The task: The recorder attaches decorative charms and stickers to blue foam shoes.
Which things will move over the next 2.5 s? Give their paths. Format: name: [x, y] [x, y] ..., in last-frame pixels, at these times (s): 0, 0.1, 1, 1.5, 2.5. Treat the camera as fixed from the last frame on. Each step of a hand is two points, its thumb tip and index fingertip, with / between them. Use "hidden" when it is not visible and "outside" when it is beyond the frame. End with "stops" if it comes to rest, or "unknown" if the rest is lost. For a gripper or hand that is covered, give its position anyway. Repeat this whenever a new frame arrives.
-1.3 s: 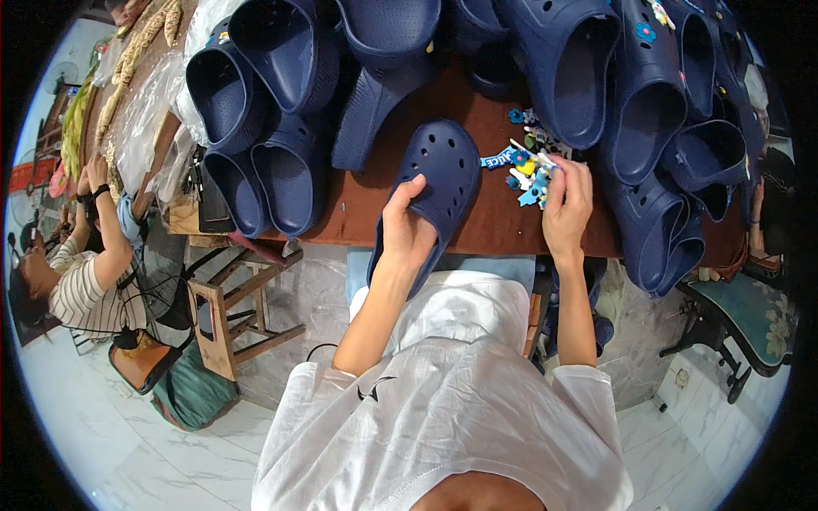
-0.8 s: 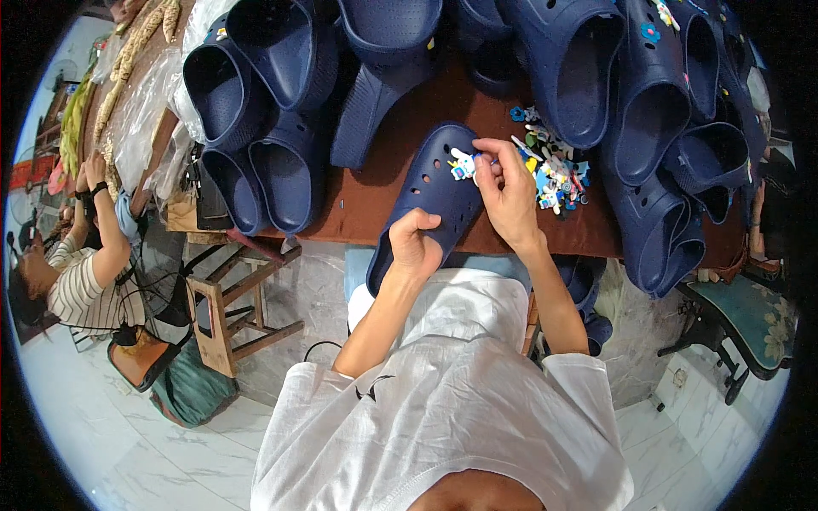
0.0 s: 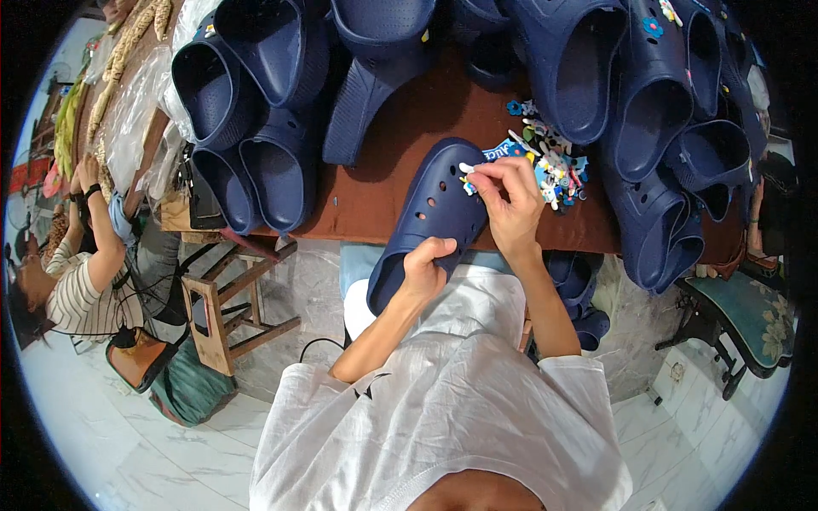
navy blue foam clog: [431, 217] [430, 218] [419, 237] [423, 231] [439, 220]
white and blue cartoon rabbit charm: [469, 179] [467, 177] [484, 197] [478, 188] [452, 169]
left hand: [447, 243]/[453, 215] [448, 241]/[453, 217] [476, 279]/[459, 247] [457, 260]/[460, 237] [442, 227]/[445, 209]
right hand: [475, 177]/[483, 169] [477, 180]/[482, 173] [485, 199]/[483, 163] [484, 193]/[490, 167] [482, 179]/[486, 154]

